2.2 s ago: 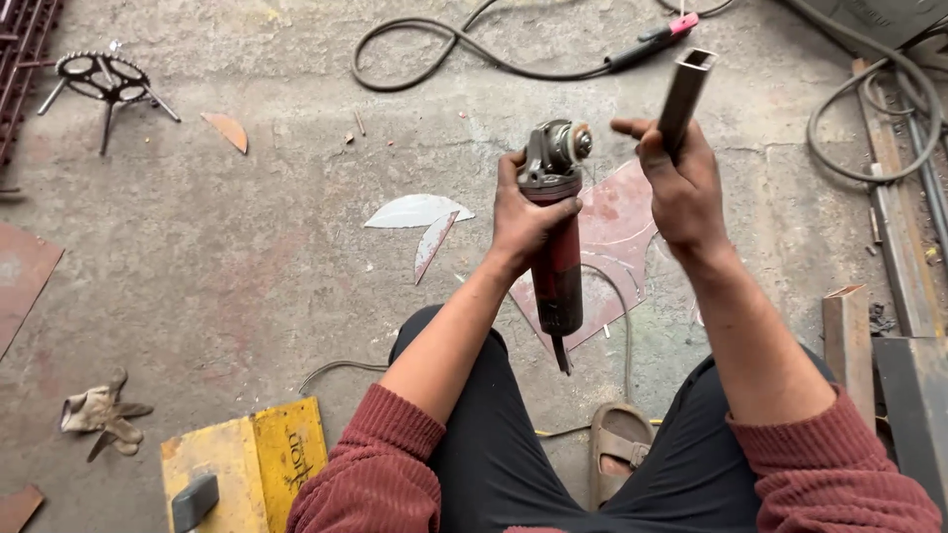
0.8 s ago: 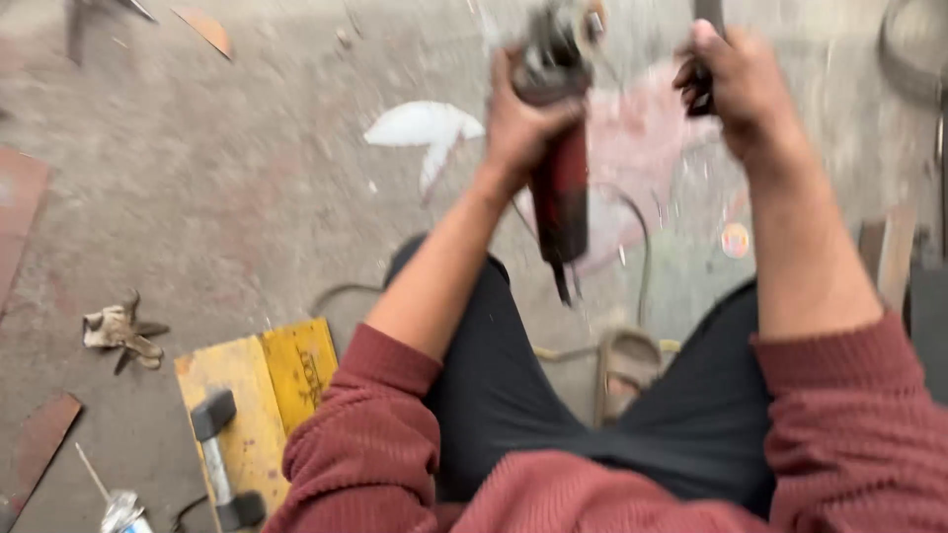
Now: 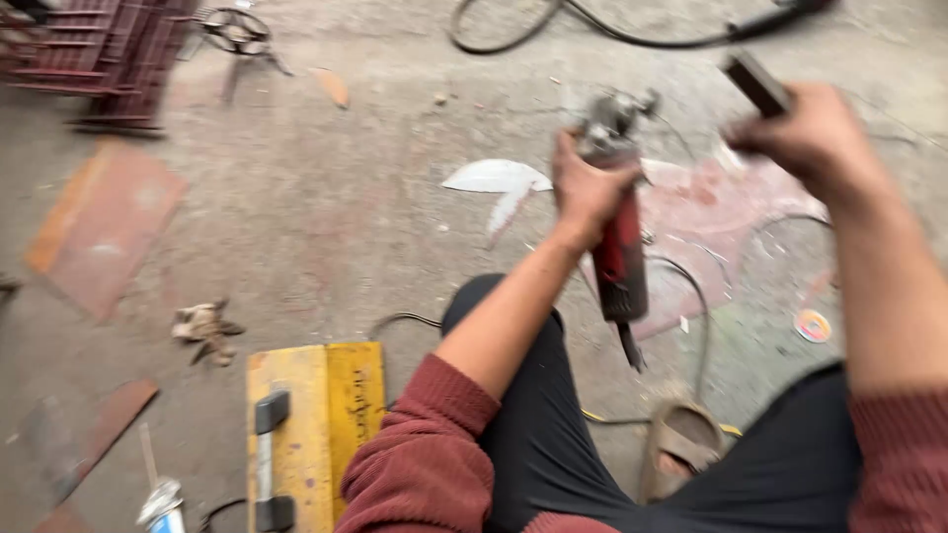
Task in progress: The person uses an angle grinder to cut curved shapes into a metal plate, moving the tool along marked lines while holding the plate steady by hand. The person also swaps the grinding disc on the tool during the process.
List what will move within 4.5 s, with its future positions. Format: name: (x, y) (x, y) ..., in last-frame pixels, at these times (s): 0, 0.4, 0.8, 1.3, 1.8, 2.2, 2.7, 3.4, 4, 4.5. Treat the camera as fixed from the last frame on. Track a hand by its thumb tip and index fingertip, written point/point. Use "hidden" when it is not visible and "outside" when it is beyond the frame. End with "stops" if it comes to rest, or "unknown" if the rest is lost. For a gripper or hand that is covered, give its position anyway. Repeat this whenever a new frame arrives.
red angle grinder: (616, 219) (614, 202) (637, 203) (594, 148) (605, 167) (645, 194) (652, 214) (667, 207) (675, 187) (634, 207)
short square metal tube: (761, 89) (755, 224) (750, 319) (746, 405) stops
green and blue cutting disc: hidden (816, 399) (816, 399) (816, 399) (829, 318) (935, 70) (716, 42) (743, 52) (760, 58) (691, 87)
left hand: (641, 165)/(585, 128) (617, 154)/(561, 124) (645, 138)/(593, 101) (589, 117)/(586, 102) (622, 119)/(557, 76) (672, 156)/(620, 104) (680, 170)/(648, 117) (692, 155)/(667, 126) (713, 144)/(664, 95) (664, 148)/(614, 113)
right hand: (730, 137)/(746, 129) (839, 182)/(848, 195) (843, 256)/(877, 270) (822, 343)/(839, 330) (813, 345)/(846, 323) (946, 104)/(933, 73) (699, 65)/(682, 41) (739, 256)/(733, 250) (672, 236)/(674, 226) (663, 230)/(661, 214)

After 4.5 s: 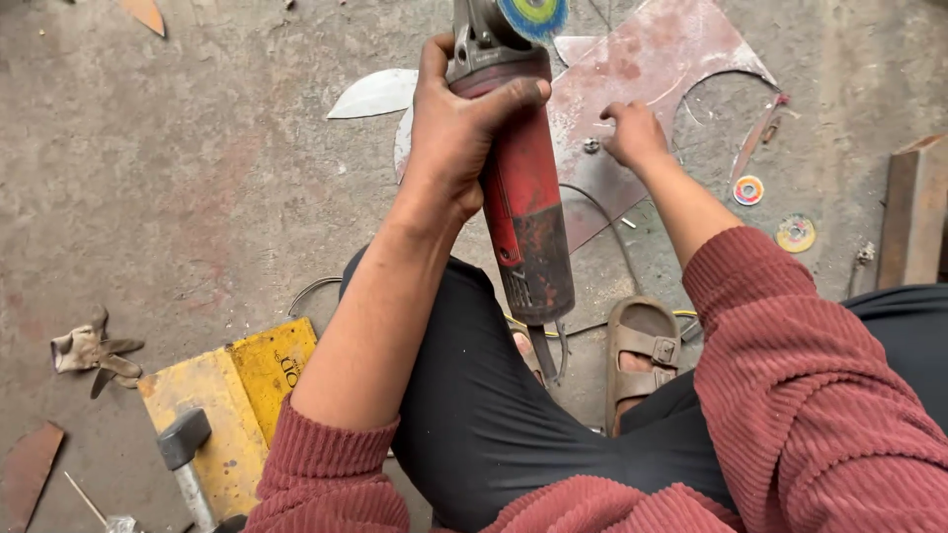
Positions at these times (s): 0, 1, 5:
red angle grinder: (521, 166) (513, 159) (560, 198)
green and blue cutting disc: (533, 10) (505, 37) hidden
left hand: (542, 85)/(482, 31) (545, 84)/(486, 19) (610, 138)/(555, 58)
right hand: (608, 140)/(606, 119) (618, 171)/(614, 157) (558, 65)/outside

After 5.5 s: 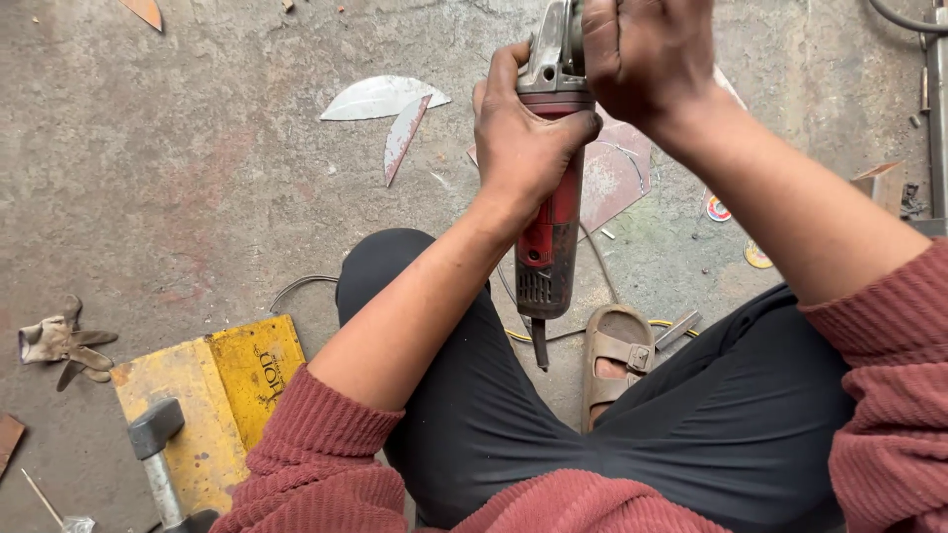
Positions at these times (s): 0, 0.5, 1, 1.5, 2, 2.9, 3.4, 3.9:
red angle grinder: (552, 170) (557, 151) (573, 122) (671, 36) (680, 83) (675, 102) (640, 100) (638, 96)
green and blue cutting disc: hidden hidden (560, 7) outside outside (618, 127) (595, 132) (592, 127)
rusty red metal plate: (615, 170) (615, 170) (615, 170) (615, 170) (615, 170) (565, 145) (557, 133) (557, 133)
left hand: (592, 118)/(535, 49) (588, 90)/(509, 24) (581, 67)/outside (635, 185)/(614, 95) (645, 225)/(629, 165) (589, 240)/(586, 224) (565, 244)/(553, 220) (565, 244)/(552, 220)

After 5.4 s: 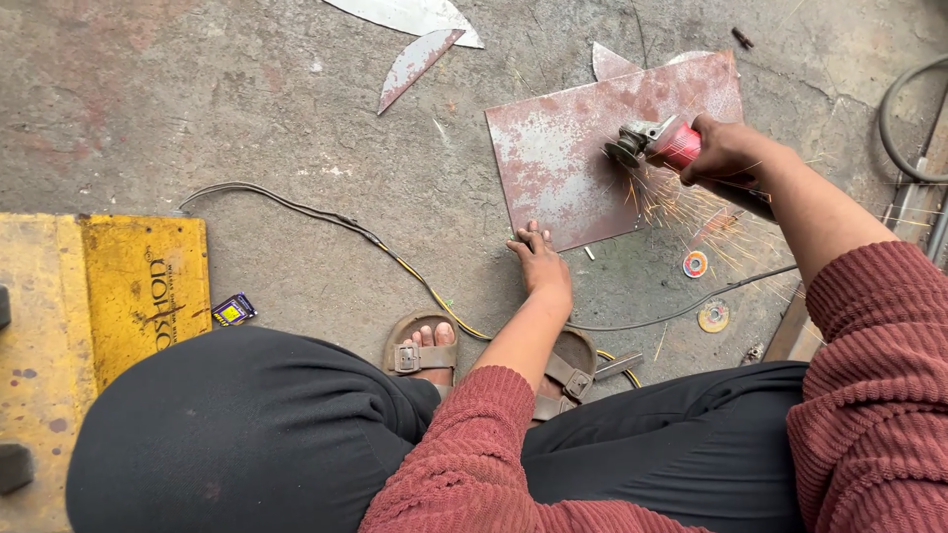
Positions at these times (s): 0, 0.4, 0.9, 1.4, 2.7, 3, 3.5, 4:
red angle grinder: (683, 151) (718, 174) (717, 179) (703, 171) (712, 201) (724, 205) (863, 251) (898, 304)
green and blue cutting disc: (621, 154) (649, 165) (649, 170) (639, 167) (652, 176) (658, 186) (788, 202) (828, 245)
rusty red metal plate: (597, 148) (597, 148) (597, 148) (597, 148) (597, 148) (597, 148) (657, 135) (685, 140)
grinder lock nut: hidden (646, 166) (646, 171) hidden hidden hidden (786, 203) (825, 245)
left hand: (554, 270)/(545, 241) (559, 268)/(547, 236) (562, 268)/(545, 243) (562, 269)/(545, 245) (567, 265)/(554, 240) (569, 265)/(555, 238) (563, 168)/(563, 130) (587, 149)/(575, 83)
right hand: (686, 184)/(698, 138) (711, 199)/(723, 164) (710, 205)/(727, 170) (699, 200)/(715, 161) (700, 222)/(723, 195) (717, 226)/(733, 199) (844, 270)/(872, 248) (877, 318)/(900, 305)

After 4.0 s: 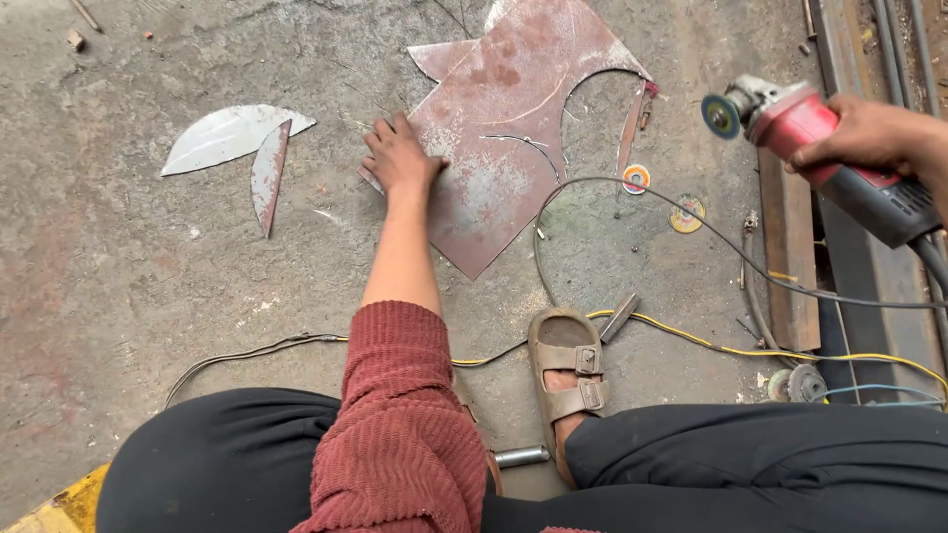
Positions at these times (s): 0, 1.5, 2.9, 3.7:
red angle grinder: (812, 139) (805, 47) (608, 177) (603, 176)
green and blue cutting disc: (720, 116) (738, 28) (537, 178) (532, 177)
rusty red metal plate: (504, 130) (445, 131) (489, 174) (489, 174)
grinder lock nut: (717, 117) (736, 29) (535, 180) (530, 179)
left hand: (446, 163)/(395, 113) (494, 192)/(493, 188) (513, 271)/(480, 234) (512, 271)/(481, 236)
right hand: (796, 166)/(817, 136) (763, 98)/(778, 51) (604, 202)/(615, 159) (599, 201)/(614, 154)

